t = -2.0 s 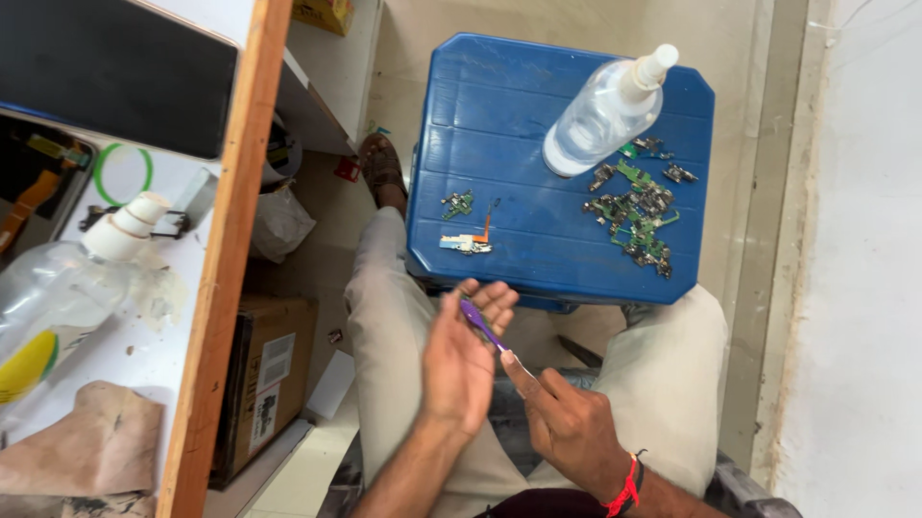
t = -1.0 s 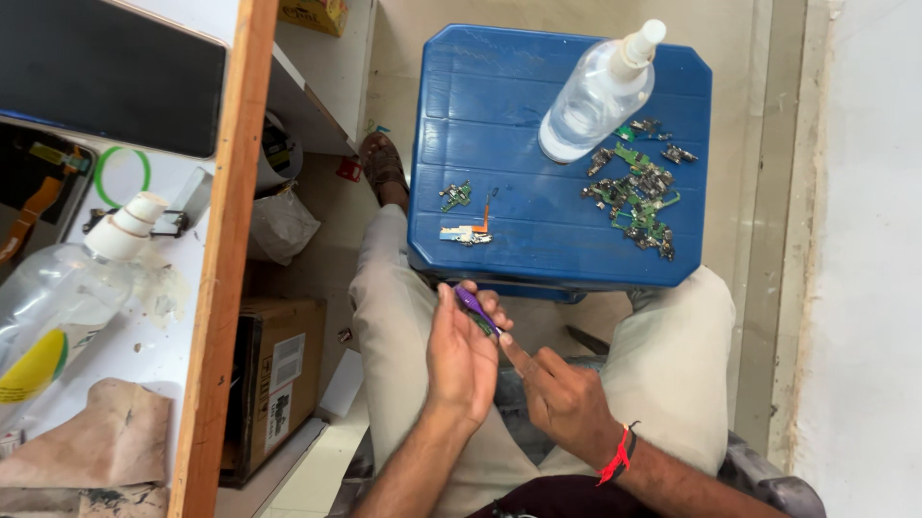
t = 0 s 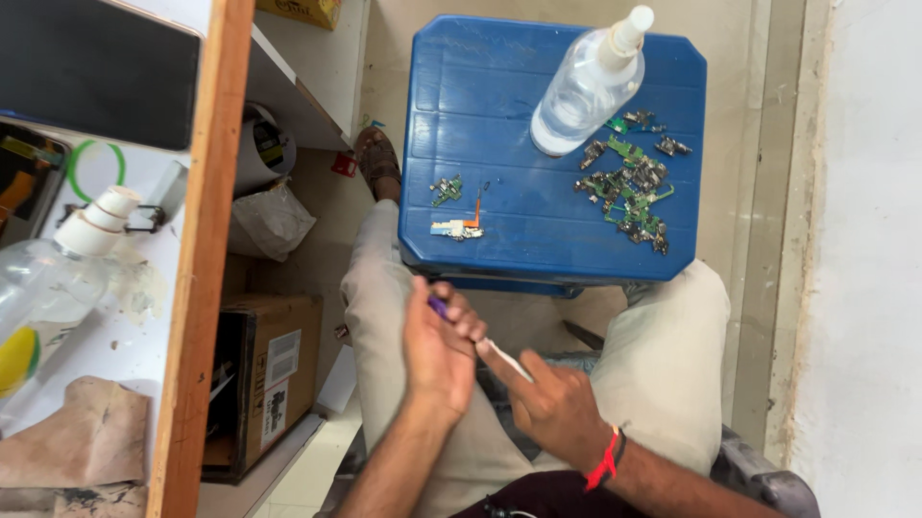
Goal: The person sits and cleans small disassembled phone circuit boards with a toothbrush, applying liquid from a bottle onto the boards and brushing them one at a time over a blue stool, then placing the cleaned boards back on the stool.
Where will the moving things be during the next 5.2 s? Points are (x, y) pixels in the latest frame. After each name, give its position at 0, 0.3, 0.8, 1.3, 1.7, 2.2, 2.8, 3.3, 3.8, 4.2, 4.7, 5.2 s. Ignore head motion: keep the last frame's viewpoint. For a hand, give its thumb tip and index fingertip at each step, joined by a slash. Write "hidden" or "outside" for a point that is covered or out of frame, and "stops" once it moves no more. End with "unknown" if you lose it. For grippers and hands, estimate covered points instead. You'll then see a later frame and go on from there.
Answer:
purple and white toothbrush: (486, 341) (484, 341) (485, 334) (490, 333) (485, 340) (491, 325) (496, 325) (505, 332) (514, 339) (521, 337) (515, 318) (511, 343)
small green circuit board: hidden hidden hidden hidden (434, 295) (466, 314) (455, 304) (452, 288) (456, 291) (463, 292) (476, 302) (460, 293)
left hand: (404, 278)/(430, 294) (405, 275)/(429, 295) (398, 277)/(431, 293) (392, 276)/(438, 288) (391, 280)/(438, 286) (402, 275)/(449, 283) (394, 277)/(448, 276) (393, 280)/(446, 268) (397, 274)/(449, 269) (419, 274)/(467, 276) (426, 273)/(476, 271) (417, 273)/(471, 274)
right hand: (521, 387)/(485, 346) (517, 382)/(480, 344) (523, 381)/(484, 338) (526, 379)/(489, 338) (525, 377)/(487, 337) (530, 373)/(492, 333) (543, 372)/(506, 331) (548, 375)/(515, 338) (553, 373)/(518, 337) (562, 374)/(526, 337) (559, 363)/(524, 324) (550, 392)/(519, 350)

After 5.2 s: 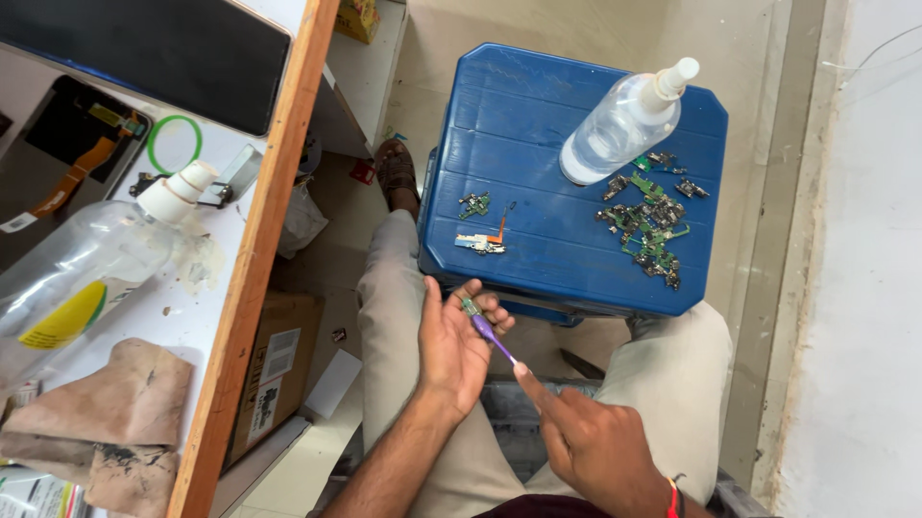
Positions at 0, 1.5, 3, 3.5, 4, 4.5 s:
purple and white toothbrush: (514, 361) (517, 375) (522, 399) (511, 362) (527, 400) (515, 400)
small green circuit board: (470, 307) (498, 348) (479, 335) (496, 348) (486, 333) (467, 335)
left hand: (430, 282)/(482, 289) (446, 295)/(486, 316) (440, 296)/(481, 315) (446, 297)/(487, 317) (441, 292)/(490, 309) (460, 290)/(475, 316)
right hand: (549, 414)/(522, 368) (564, 450)/(525, 385) (562, 462)/(522, 392) (558, 444)/(523, 377) (567, 464)/(526, 392) (568, 452)/(538, 403)

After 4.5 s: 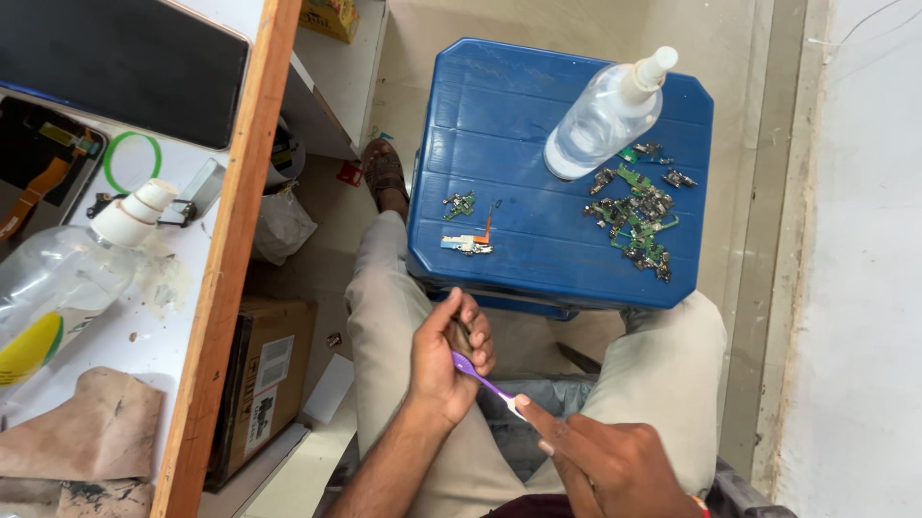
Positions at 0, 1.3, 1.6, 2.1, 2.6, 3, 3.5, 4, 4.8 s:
purple and white toothbrush: (510, 401) (506, 371) (504, 365) (500, 372) (484, 376) (485, 376) (487, 375) (503, 356) (485, 350)
small green circuit board: (460, 337) hidden (464, 342) (455, 336) (427, 334) (441, 346) (439, 322) (465, 324) (462, 334)
left hand: (451, 291)/(467, 318) (434, 286)/(465, 276) (440, 286)/(480, 275) (416, 285)/(464, 294) (398, 284)/(430, 302) (401, 291)/(444, 297) (391, 285)/(447, 298) (422, 288)/(471, 283) (398, 289)/(453, 301)
right hand: (566, 451)/(533, 404) (537, 416)/(520, 373) (534, 406)/(514, 363) (537, 411)/(511, 370) (519, 419)/(498, 377) (513, 414)/(496, 373) (521, 412)/(499, 372) (530, 394)/(510, 353) (515, 394)/(496, 357)

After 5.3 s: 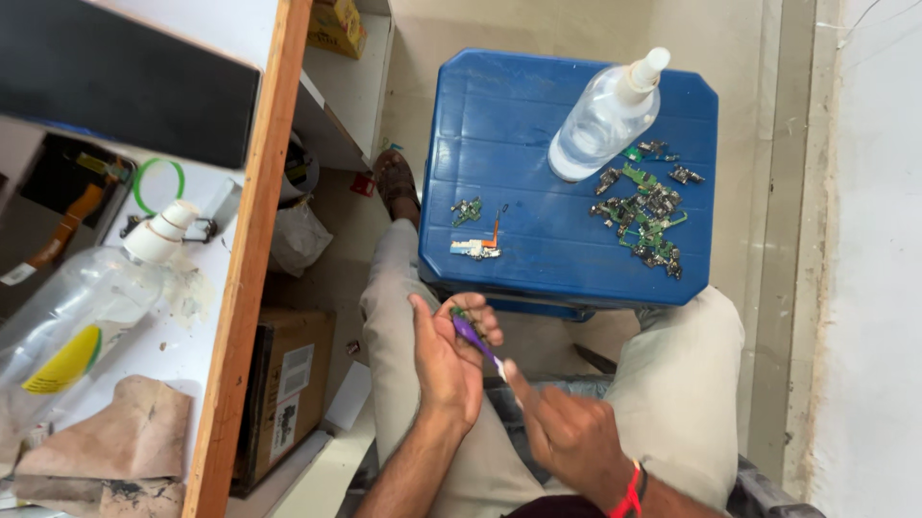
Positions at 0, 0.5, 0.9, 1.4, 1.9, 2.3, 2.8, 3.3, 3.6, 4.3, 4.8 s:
purple and white toothbrush: (498, 364) (513, 364) (496, 360) (494, 371) (489, 360) (492, 362) (494, 366) (497, 366) (497, 359) (570, 319) (569, 328)
small green circuit board: (460, 317) (460, 314) (447, 316) (435, 316) (444, 315) (446, 317) (442, 324) (441, 321) (456, 333) (490, 330) (496, 324)
left hand: (408, 298)/(473, 304) (415, 297)/(473, 305) (394, 296)/(451, 304) (393, 295)/(441, 308) (405, 292)/(449, 301) (413, 297)/(451, 307) (410, 304)/(447, 315) (406, 305)/(446, 311) (407, 301)/(449, 307) (490, 338)/(495, 280) (498, 327)/(497, 319)
right hand: (531, 400)/(509, 362) (542, 389)/(518, 355) (532, 398)/(509, 362) (526, 402)/(502, 365) (526, 398)/(502, 363) (528, 394)/(502, 357) (528, 401)/(504, 362) (529, 404)/(506, 362) (531, 399)/(508, 356) (589, 357)/(583, 315) (590, 360)/(579, 318)

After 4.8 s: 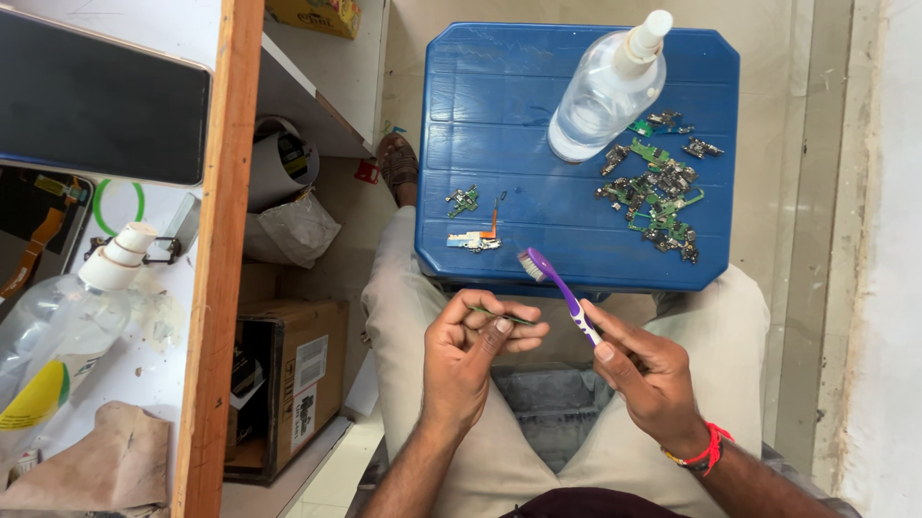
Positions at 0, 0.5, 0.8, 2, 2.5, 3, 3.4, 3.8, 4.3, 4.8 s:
purple and white toothbrush: (579, 317) (582, 340) (561, 348) (561, 336) (565, 333) (561, 337) (562, 325) (567, 330) stops
small green circuit board: (501, 317) (510, 316) (506, 293) (510, 291) (506, 288) (504, 288) (499, 286) stops
left hand: (503, 320)/(502, 311) (489, 324)/(495, 311) (496, 317)/(494, 306) (500, 312)/(498, 298) (495, 312)/(494, 303) (496, 311)/(493, 304) (492, 310)/(491, 302) stops
right hand: (601, 350)/(590, 305) (603, 368)/(601, 330) (588, 373)/(577, 341) (585, 361)/(575, 327) (585, 366)/(573, 331) (592, 363)/(578, 330) stops

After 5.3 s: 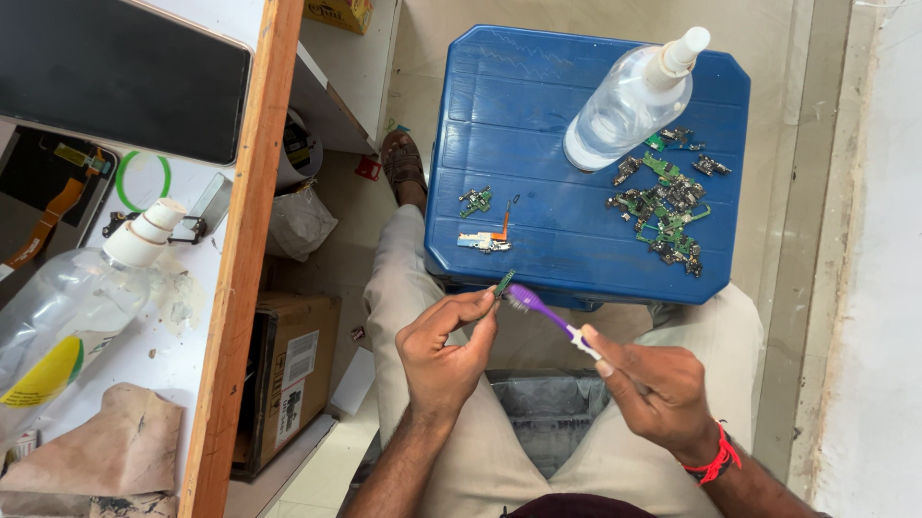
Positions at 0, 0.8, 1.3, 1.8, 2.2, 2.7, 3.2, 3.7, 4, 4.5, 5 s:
purple and white toothbrush: (573, 335) (562, 335) (563, 345) (565, 339) (581, 320) (556, 348) (557, 338) (558, 335) stops
right hand: (600, 361)/(588, 327) (594, 364)/(582, 332) (594, 369)/(579, 336) (595, 368)/(582, 334) (603, 354)/(594, 321) (585, 374)/(572, 338) (585, 367)/(573, 335) (586, 365)/(575, 330) stops

